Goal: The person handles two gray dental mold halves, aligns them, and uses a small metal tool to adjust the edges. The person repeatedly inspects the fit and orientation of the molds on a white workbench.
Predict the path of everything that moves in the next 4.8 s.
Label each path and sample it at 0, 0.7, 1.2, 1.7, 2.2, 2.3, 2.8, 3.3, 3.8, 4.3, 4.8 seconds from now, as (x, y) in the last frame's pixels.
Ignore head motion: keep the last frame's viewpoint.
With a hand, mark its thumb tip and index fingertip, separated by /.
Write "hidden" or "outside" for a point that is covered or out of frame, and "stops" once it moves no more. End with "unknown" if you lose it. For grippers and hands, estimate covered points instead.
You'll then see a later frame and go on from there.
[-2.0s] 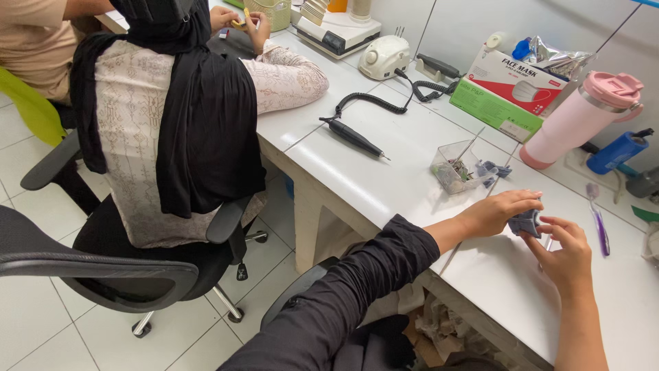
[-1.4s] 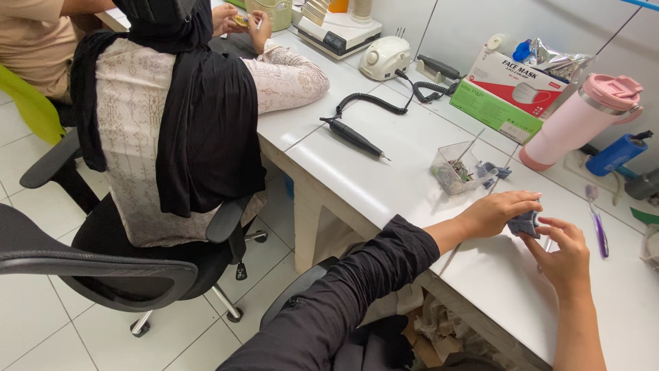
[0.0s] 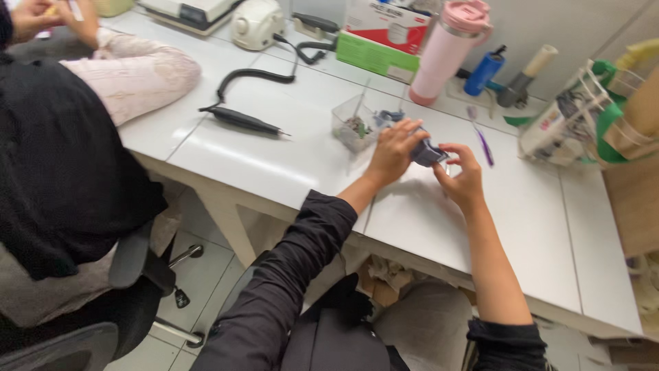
gray dental mold (paired halves): (427, 154) (424, 155) (419, 132) (418, 135) (423, 147) (424, 150) (430, 163) (440, 154) (431, 156) (442, 163) (429, 152)
slim metal hand tool: (449, 168) (449, 168) (449, 168) (449, 168) (443, 160) (445, 163) (401, 62) (356, 106) (359, 116) stops
left hand: (413, 148)/(426, 135) (422, 168)/(422, 143) (424, 144)/(406, 126) (422, 146)/(405, 128) (419, 161)/(421, 138) (418, 163)/(422, 140) (415, 170)/(426, 155) (417, 173)/(421, 168) (426, 168)/(426, 144) (428, 173)/(441, 148) (421, 163)/(423, 138)
right hand: (434, 164)/(443, 146) (428, 169)/(441, 143) (425, 180)/(414, 171) (428, 174)/(430, 168) (447, 175)/(454, 168) (453, 180)/(459, 175) (408, 87)/(411, 84) (353, 113)/(358, 116) (429, 85)/(426, 83) (432, 177)/(443, 144) (442, 169)/(450, 139)

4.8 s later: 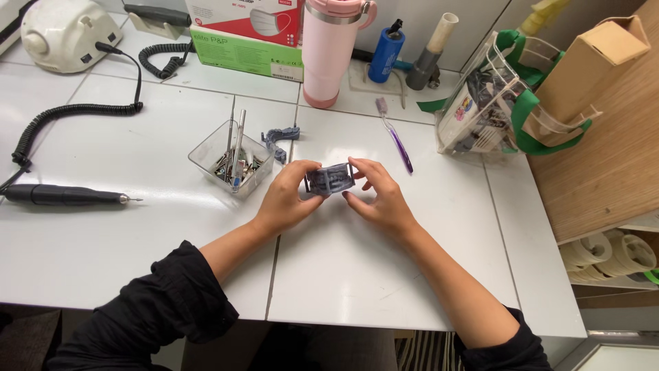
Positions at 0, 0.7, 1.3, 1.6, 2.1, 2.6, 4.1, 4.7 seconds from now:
gray dental mold (paired halves): (329, 180) (332, 194) (342, 185) (328, 179) (332, 193) stops
left hand: (324, 195)/(319, 166) (319, 206)/(326, 186) (327, 206)/(314, 145) (328, 207)/(317, 159) (327, 210)/(331, 172) (326, 211)/(328, 168) (328, 215)/(327, 165) (329, 217)/(327, 165)
right hand: (349, 197)/(350, 160) (333, 214)/(335, 181) (335, 208)/(348, 180) (336, 208)/(343, 184) (339, 202)/(345, 171) (341, 199)/(345, 176) stops

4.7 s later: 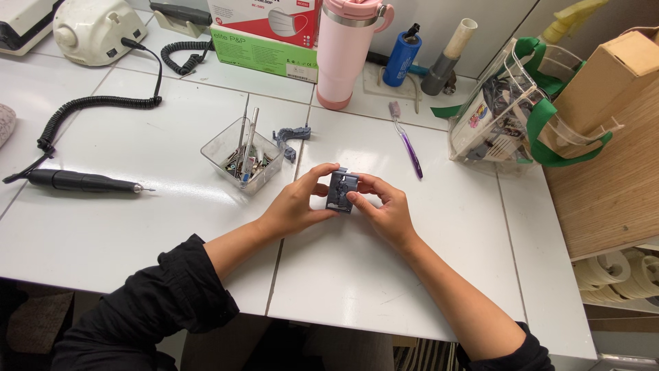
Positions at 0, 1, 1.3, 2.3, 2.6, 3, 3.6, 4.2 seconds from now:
gray dental mold (paired halves): (342, 191) (351, 187) (354, 178) (342, 183) (327, 191) stops
left hand: (336, 217)/(336, 165) (329, 187)/(336, 173) (329, 191)/(326, 158) (334, 202)/(342, 174) (278, 162)/(298, 132) (240, 148)/(252, 113) (364, 243)/(389, 257) (383, 327)/(428, 315)
right hand: (349, 197)/(353, 176) (348, 206)/(357, 174) (357, 190)/(366, 163) (351, 200)/(355, 168) (359, 190)/(361, 173) (354, 188)/(355, 177) (363, 182)/(358, 176) (332, 272)/(341, 242)

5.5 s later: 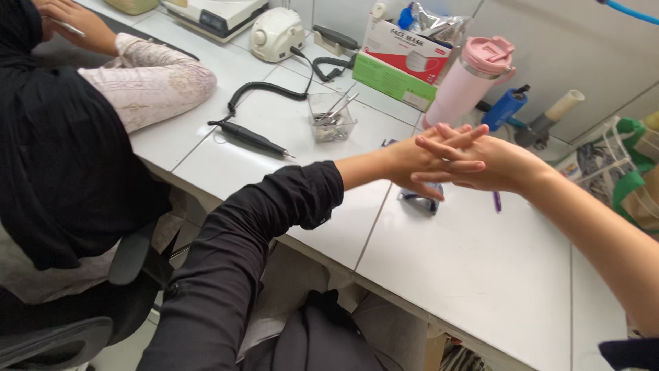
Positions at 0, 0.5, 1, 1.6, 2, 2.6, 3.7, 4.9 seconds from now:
gray dental mold (paired halves): (421, 199) (439, 187) (458, 173) (463, 160) (469, 146) (478, 148) stops
left hand: (442, 203)/(486, 168) (426, 220)/(445, 193) (459, 193)/(486, 156) (464, 194)/(505, 122) (482, 185)/(523, 93) (478, 156)/(517, 103) (489, 175)/(529, 116) (492, 169)/(532, 116)
right hand: (451, 167)/(410, 172) (418, 204)/(386, 208) (385, 259)/(369, 213) (466, 204)/(509, 120) (469, 205)/(495, 139) (476, 203)/(506, 148) (476, 179)/(500, 129) (477, 181)/(502, 128)

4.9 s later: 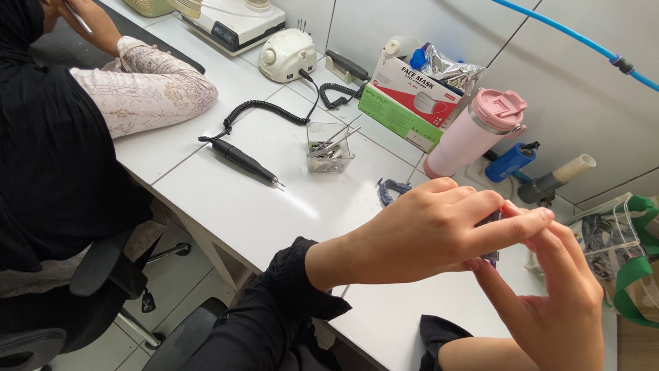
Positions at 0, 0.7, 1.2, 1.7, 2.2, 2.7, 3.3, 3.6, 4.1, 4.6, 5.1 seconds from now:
gray dental mold (paired halves): (488, 235) (489, 234) (471, 225) (438, 185) (444, 189) (457, 195) (469, 158) (535, 165) (502, 173) (490, 186) (488, 161)
left hand: (495, 255)/(549, 215) (496, 250)/(552, 215) (473, 247)/(511, 183) (445, 213)/(454, 162) (450, 217)/(461, 164) (460, 192)/(476, 172) (515, 192)/(545, 186) (506, 218)/(479, 103) (472, 195)/(496, 112) (461, 203)/(494, 158) (460, 182)/(479, 142)
right hand: (477, 260)/(512, 210) (476, 258)/(513, 208) (464, 248)/(510, 209) (443, 207)/(485, 169) (436, 224)/(484, 178) (428, 215)/(480, 178) (485, 204)/(524, 190) (540, 203)/(581, 189) (495, 208)/(551, 164) (488, 206)/(526, 175) (514, 189)/(572, 154)

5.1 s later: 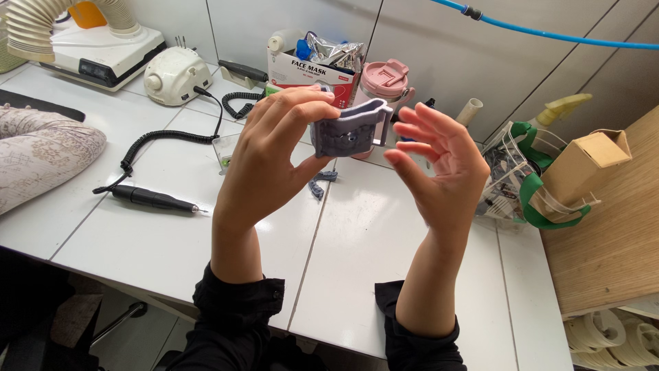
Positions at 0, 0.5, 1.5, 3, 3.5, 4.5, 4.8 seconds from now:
gray dental mold (paired halves): (350, 130) (348, 136) (342, 140) (347, 138) (363, 133) stops
left hand: (338, 156)/(331, 115) (335, 160)/(327, 126) (326, 156)/(356, 123) (336, 164)/(344, 112) (366, 168)/(359, 98) (347, 144)/(347, 114) (354, 150)/(354, 113)
right hand: (382, 148)/(416, 103) (378, 144)/(387, 119) (364, 149)/(382, 115) (377, 149)/(397, 119) (391, 141)/(400, 124) (379, 151)/(402, 108) (373, 153)/(395, 111)

